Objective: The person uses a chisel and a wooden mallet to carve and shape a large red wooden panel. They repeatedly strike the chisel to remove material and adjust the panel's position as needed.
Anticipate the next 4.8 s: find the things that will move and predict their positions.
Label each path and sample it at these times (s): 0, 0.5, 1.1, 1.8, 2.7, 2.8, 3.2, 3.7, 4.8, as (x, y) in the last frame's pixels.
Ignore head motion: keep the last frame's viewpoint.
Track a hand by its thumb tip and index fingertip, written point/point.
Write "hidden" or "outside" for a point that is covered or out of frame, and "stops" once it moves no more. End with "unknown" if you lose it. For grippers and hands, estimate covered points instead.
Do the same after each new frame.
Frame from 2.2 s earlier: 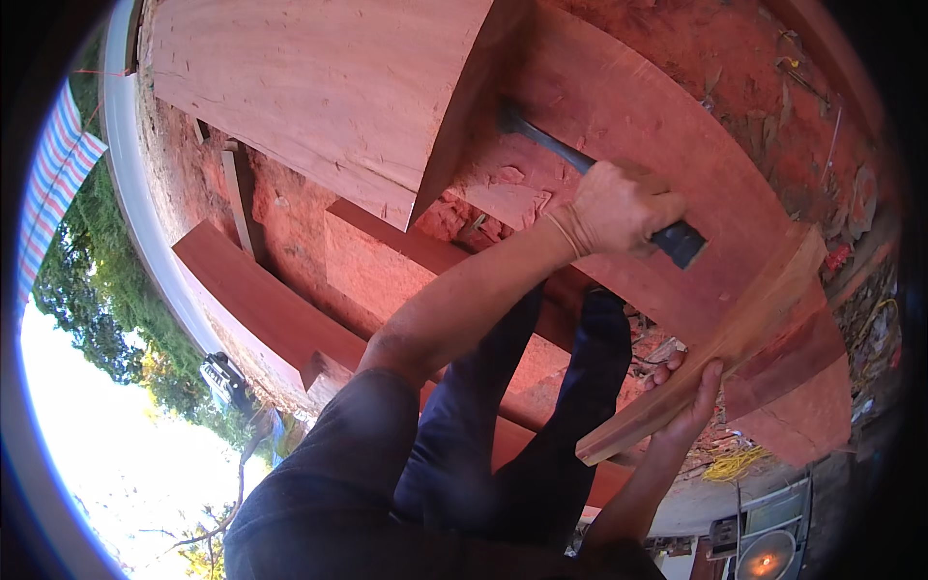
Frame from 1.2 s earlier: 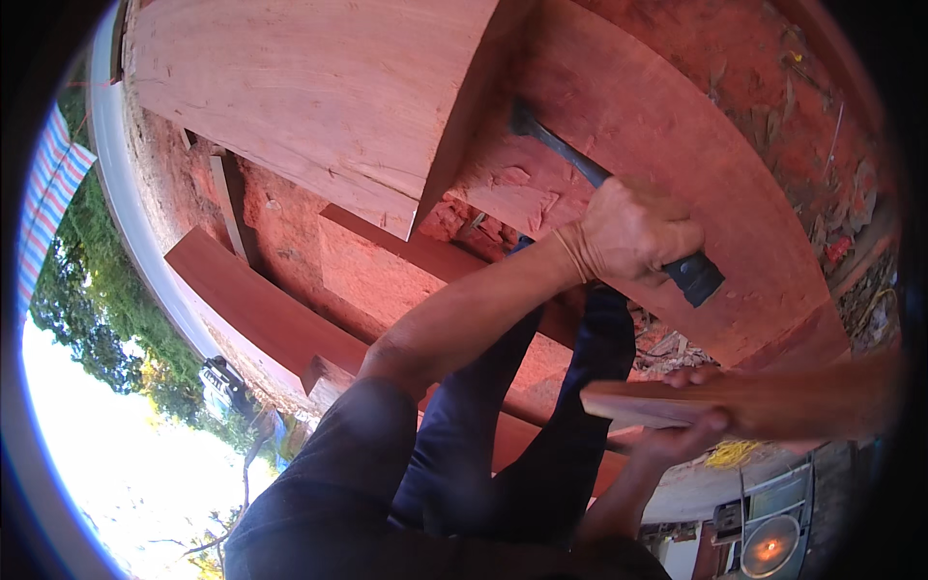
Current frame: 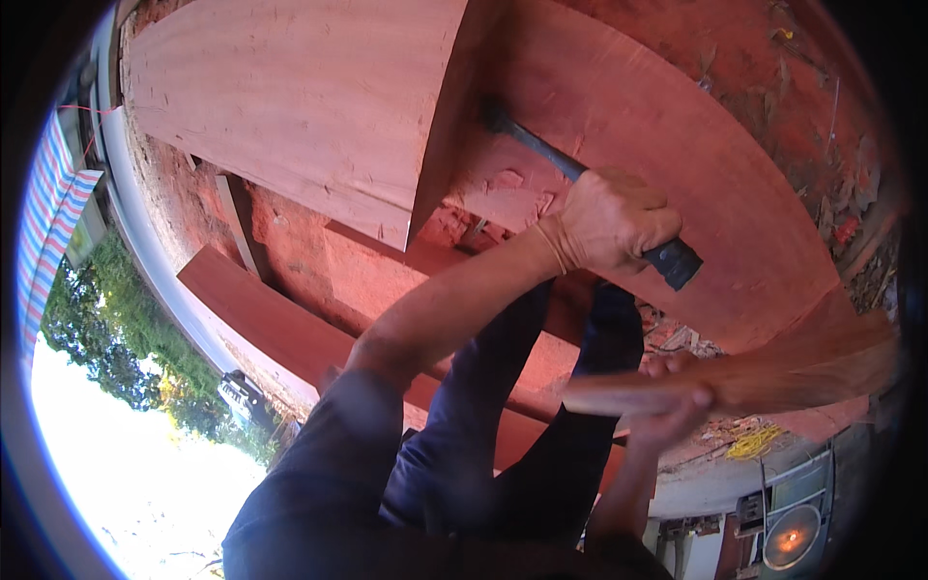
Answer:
wide steel chisel with black handle: (583, 177) (542, 276) (459, 245) (507, 197) (665, 325) (698, 269) (497, 280) (540, 283) (620, 359)
wooden stick mallet: (737, 383) (682, 367) (688, 367) (692, 379) (755, 408) (754, 401) (709, 399) (713, 384) (719, 396)
left hand: (648, 244)/(653, 234) (619, 306)/(624, 277) (488, 279)/(466, 284) (567, 236)/(515, 206) (717, 395)/(708, 388) (755, 363)/(741, 339) (544, 307)/(512, 301) (626, 340)/(595, 328) (699, 395)/(695, 354)
right hand: (691, 367)/(680, 339) (663, 376)/(659, 373) (674, 379)/(672, 377) (680, 385)/(683, 385) (700, 431)/(714, 406) (707, 427)/(718, 403) (689, 413)/(692, 404) (691, 399)/(698, 396) (709, 399)/(706, 401)

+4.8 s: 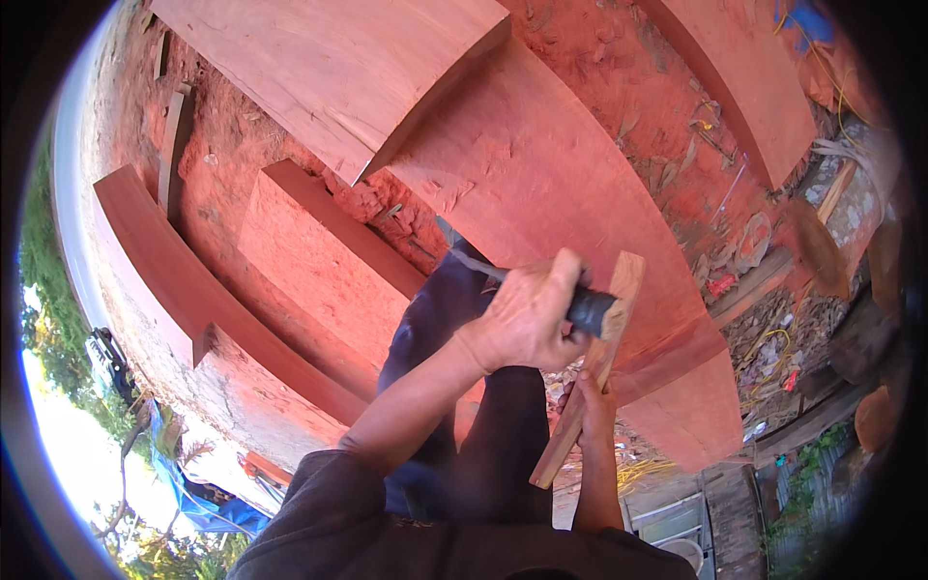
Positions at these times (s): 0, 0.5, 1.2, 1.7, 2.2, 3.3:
wide steel chisel with black handle: (519, 281) (578, 167) (594, 99) (580, 85) (582, 84) (529, 103)
wooden stick mallet: (592, 371) (781, 363) (735, 134) (728, 90) (774, 101) (685, 59)
left hand: (581, 322)/(578, 278) (676, 198)/(670, 129) (651, 88)/(642, 76) (638, 64)/(629, 51) (642, 64)/(629, 54) (601, 92)/(595, 81)
right hand: (583, 371)/(579, 377) (749, 403)/(731, 342) (709, 159)/(716, 133) (715, 108)/(716, 93) (759, 92)/(758, 76) (694, 108)/(692, 72)

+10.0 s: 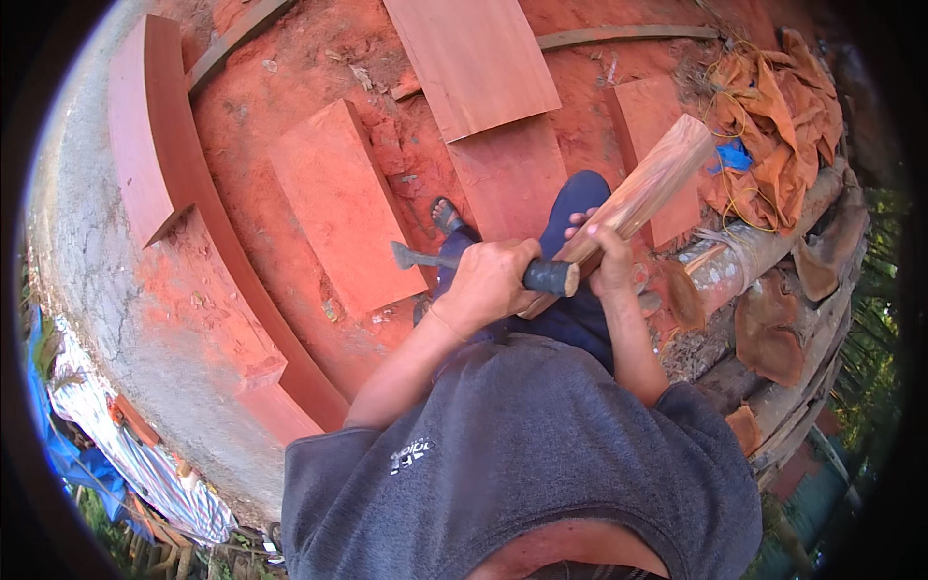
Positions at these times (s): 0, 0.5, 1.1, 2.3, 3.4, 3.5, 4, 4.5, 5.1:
wide steel chisel with black handle: (478, 267) (468, 227) (589, 121) (576, 128) (570, 117) (571, 117) (574, 119) (572, 119) (567, 121)
wooden stick mallet: (624, 212) (638, 227) (692, 115) (655, 156) (653, 131) (651, 130) (661, 137) (654, 139) (641, 143)
left hand: (536, 284)/(538, 256) (514, 223)/(502, 190) (591, 110)/(579, 79) (618, 134)/(612, 120) (607, 112)/(599, 106) (607, 112)/(600, 105) (609, 113)/(604, 108) (609, 114)/(602, 109) (602, 116)/(596, 109)
right hand: (592, 225)/(587, 213) (633, 205)/(624, 213) (703, 125)/(677, 121) (658, 149)/(650, 144) (651, 123)/(648, 125) (647, 127)/(647, 127) (659, 125)/(656, 126) (649, 135)/(646, 136) (634, 151)/(635, 152)

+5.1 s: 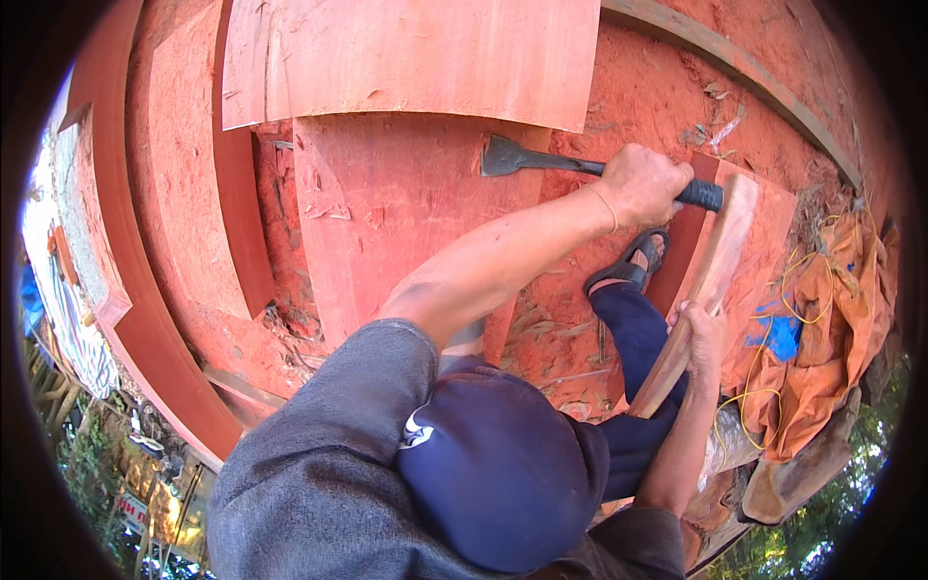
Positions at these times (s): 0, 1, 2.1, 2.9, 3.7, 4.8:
wooden stick mallet: (706, 296) (720, 289) (727, 290) (727, 308) (706, 293) (714, 311)
left hand: (675, 206)/(673, 183) (691, 201)/(686, 179) (689, 189)/(685, 164) (681, 214)/(683, 187) (674, 202)/(674, 177) (672, 233)/(682, 198)
right hand: (686, 303)/(685, 301) (700, 296)/(705, 292) (718, 278)/(713, 279) (727, 297)/(719, 292) (685, 303)/(691, 299) (699, 307)/(695, 307)

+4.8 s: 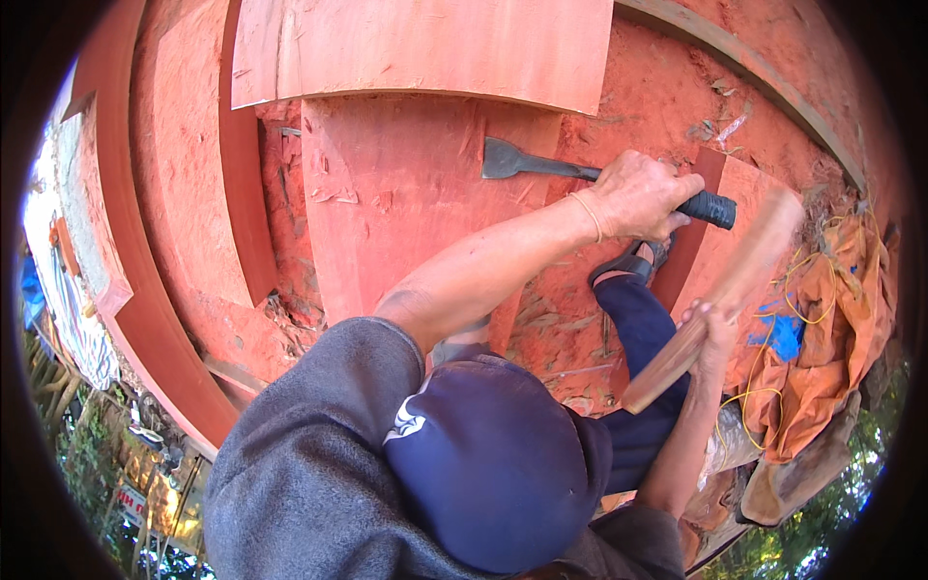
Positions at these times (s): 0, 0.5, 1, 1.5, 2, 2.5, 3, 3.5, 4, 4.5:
wide steel chisel with black handle: (605, 177) (599, 186) (604, 154) (599, 150) (595, 147) (601, 204) (592, 200) (588, 198) (591, 215) (591, 167)
wooden stick mallet: (721, 304) (716, 316) (726, 285) (728, 294) (711, 282) (722, 307) (693, 304) (689, 314) (700, 326) (698, 277)
left hand: (680, 224)/(691, 190) (667, 242)/(686, 214) (678, 199)/(688, 175) (671, 190)/(675, 170) (669, 188)/(669, 165) (671, 251)/(682, 218) (661, 247)/(679, 210) (655, 244)/(674, 211) (650, 275)/(670, 246) (666, 210)/(682, 180)
right hand: (705, 300)/(702, 300) (710, 307)/(706, 304) (707, 290)/(707, 287) (724, 280)/(724, 279) (694, 288)/(695, 284) (711, 296)/(705, 294) (678, 312)/(680, 309) (674, 312)/(675, 310) (697, 315)/(692, 314) (674, 301)/(679, 293)

